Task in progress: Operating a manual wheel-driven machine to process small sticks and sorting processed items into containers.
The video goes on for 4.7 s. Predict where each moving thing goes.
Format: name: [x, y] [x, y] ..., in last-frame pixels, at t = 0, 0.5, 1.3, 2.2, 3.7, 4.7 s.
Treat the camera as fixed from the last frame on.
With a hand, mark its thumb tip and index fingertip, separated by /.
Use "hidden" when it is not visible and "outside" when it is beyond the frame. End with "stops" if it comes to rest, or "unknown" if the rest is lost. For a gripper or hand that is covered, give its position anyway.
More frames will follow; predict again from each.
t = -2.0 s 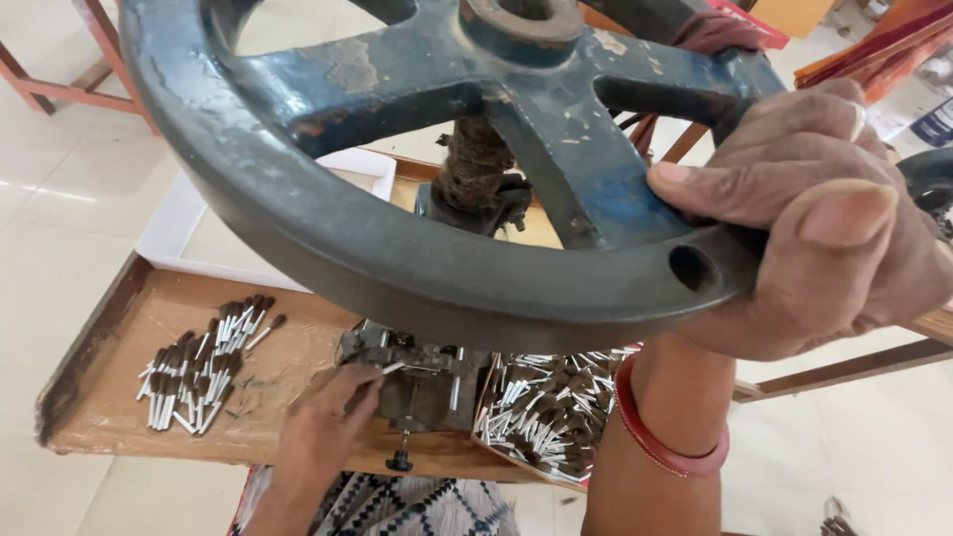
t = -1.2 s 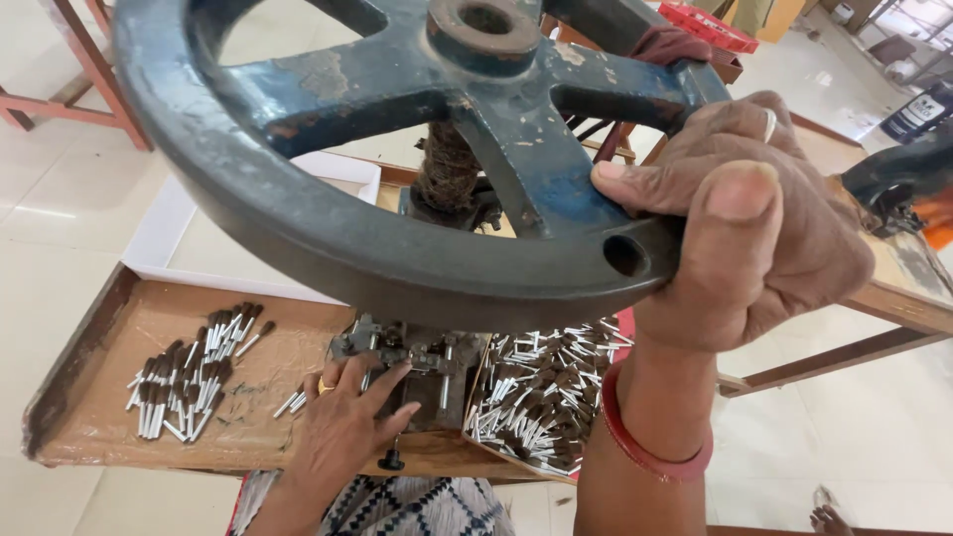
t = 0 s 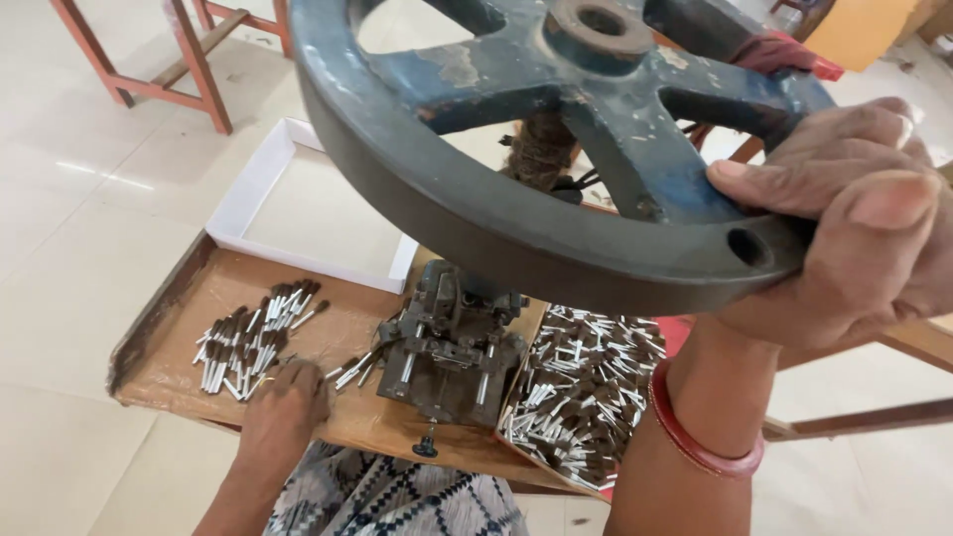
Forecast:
large blue spoked handwheel: [588, 82] [602, 81] [600, 71] [582, 67] [592, 58] [583, 74]
brown-tipped silver stick: [337, 371] [481, 345] hidden hidden hidden hidden
brown-tipped silver stick: [351, 372] [351, 372] hidden [348, 349] hidden hidden
left hand: [324, 384]/[316, 378] [455, 356]/[443, 349] [455, 377]/[463, 348] [340, 364]/[335, 359] [446, 376]/[460, 348] [346, 364]/[338, 358]
right hand: [868, 198]/[780, 198] [896, 187]/[757, 172] [469, 150]/[501, 170] [811, 207]/[743, 169] [490, 153]/[491, 170] [873, 188]/[768, 176]

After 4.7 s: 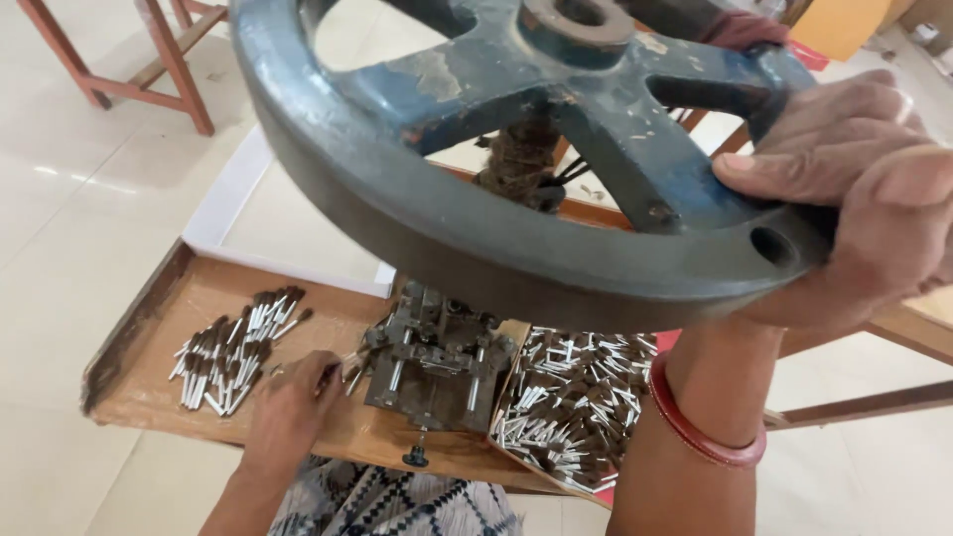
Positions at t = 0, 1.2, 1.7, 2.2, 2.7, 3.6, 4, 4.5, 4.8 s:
large blue spoked handwheel: [566, 74] [536, 80] [580, 71] [565, 86] [579, 83] [564, 81] [559, 85] [585, 73] [550, 86]
brown-tipped silver stick: [348, 360] hidden [522, 396] hidden hidden hidden hidden hidden hidden
brown-tipped silver stick: hidden [344, 385] [344, 385] [344, 385] [358, 384] [449, 358] [448, 354] [453, 357] [467, 363]
left hand: [342, 376]/[334, 371] [444, 390]/[446, 357] [509, 431]/[521, 414] [437, 373]/[451, 356] [370, 385]/[357, 378] [442, 364]/[432, 359] [461, 391]/[433, 353] [459, 402]/[450, 354] [452, 382]/[443, 352]
right hand: [872, 184]/[762, 173] [476, 237]/[492, 199] [920, 185]/[777, 183] [934, 179]/[802, 181] [886, 184]/[786, 186] [901, 185]/[780, 172] [876, 184]/[755, 171] [859, 194]/[721, 207] [583, 237]/[564, 206]

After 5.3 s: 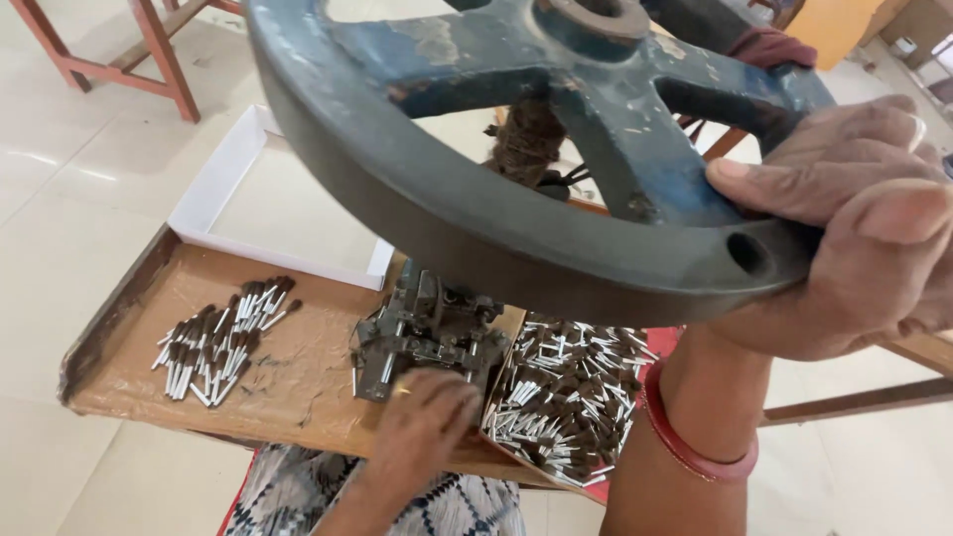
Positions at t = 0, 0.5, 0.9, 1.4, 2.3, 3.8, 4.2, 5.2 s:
large blue spoked handwheel: [578, 74] [563, 75] [579, 74] [576, 71] [566, 57] [532, 23] [579, 60] [583, 75]
pile of brown-tipped silver sticks: [220, 341] [220, 341] [220, 341] [220, 341] [220, 341] [220, 341] [242, 324] [314, 365]
brown-tipped silver stick: [482, 365] [506, 376] hidden hidden hidden hidden hidden hidden
brown-tipped silver stick: [354, 375] [354, 375] [354, 375] [415, 356] [436, 352] hidden hidden hidden
left hand: [478, 403]/[473, 389] [492, 416]/[516, 378] [352, 395]/[333, 379] [405, 377]/[404, 364] [434, 384]/[432, 348] [511, 407]/[508, 370] [289, 351]/[253, 285] [278, 335]/[276, 333]
right hand: [875, 205]/[780, 199] [849, 158]/[813, 114] [700, 243]/[758, 140] unknown

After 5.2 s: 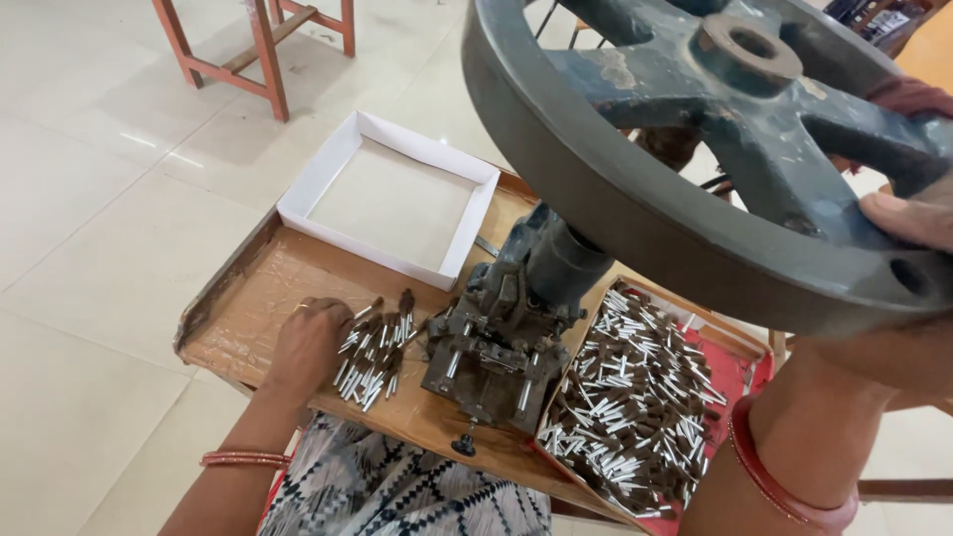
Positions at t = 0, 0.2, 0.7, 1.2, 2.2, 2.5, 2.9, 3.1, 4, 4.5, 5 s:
large blue spoked handwheel: [729, 110] [730, 113] [737, 121] [754, 121] [687, 104] [747, 126] [717, 118] [723, 123] [734, 106] [727, 112] [720, 115]
brown-tipped silver stick: [365, 311] [379, 307] [501, 367] [509, 364] hidden hidden hidden hidden hidden hidden hidden
brown-tipped silver stick: hidden hidden hidden hidden [340, 334] [378, 332] [510, 365] [516, 364] hidden hidden hidden
brown-tipped silver stick: hidden hidden hidden hidden hidden hidden hidden hidden [374, 323] [387, 318] [525, 364]
left hand: [350, 322]/[347, 320] [367, 321]/[362, 316] [504, 380]/[489, 355] [501, 415]/[506, 360] [326, 348]/[323, 346] [366, 345]/[360, 339] [518, 391]/[500, 351] [515, 422]/[507, 358] [590, 436]/[602, 408] [369, 336]/[367, 330] [514, 391]/[497, 355]

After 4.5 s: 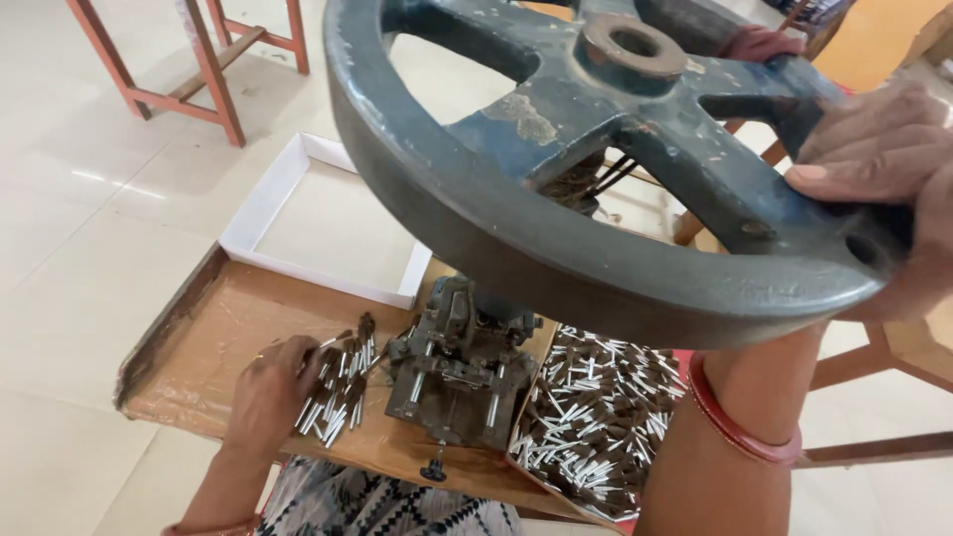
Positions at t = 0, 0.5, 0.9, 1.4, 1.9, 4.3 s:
large blue spoked handwheel: [622, 92] [607, 97] [642, 99] [639, 106] [637, 110] hidden
brown-tipped silver stick: [334, 341] [476, 368] [478, 368] [520, 397] hidden hidden
left hand: [323, 360]/[320, 355] [476, 394]/[455, 361] [473, 414]/[469, 366] [497, 416]/[526, 397] [304, 374]/[300, 373] [345, 379]/[337, 373]
right hand: [824, 215]/[804, 173] outside/[827, 177] [918, 223]/[774, 226] unknown

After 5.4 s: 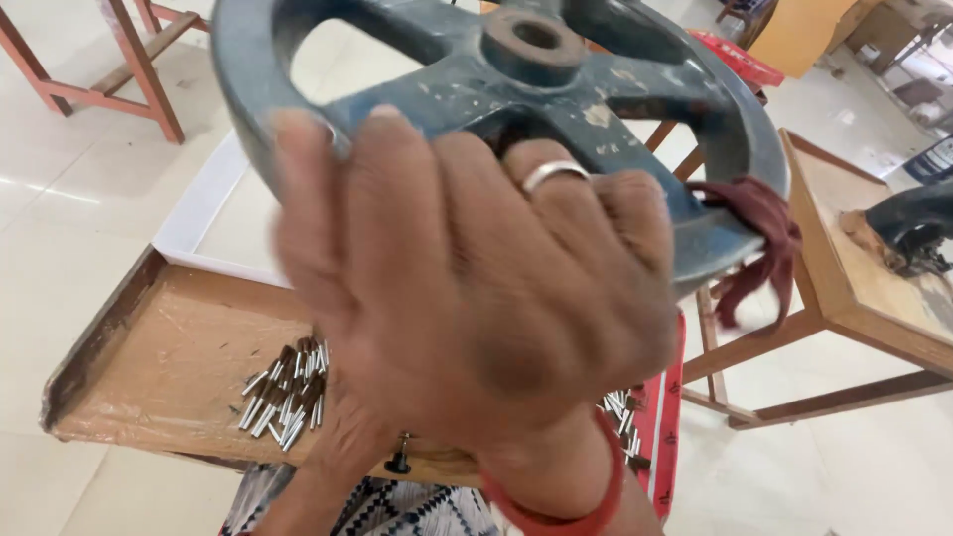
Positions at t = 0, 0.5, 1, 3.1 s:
large blue spoked handwheel: [518, 89] [555, 91] [573, 92] hidden
left hand: [411, 402]/[423, 380] [484, 429]/[483, 414] [293, 385]/[289, 375] [237, 432]/[230, 430]

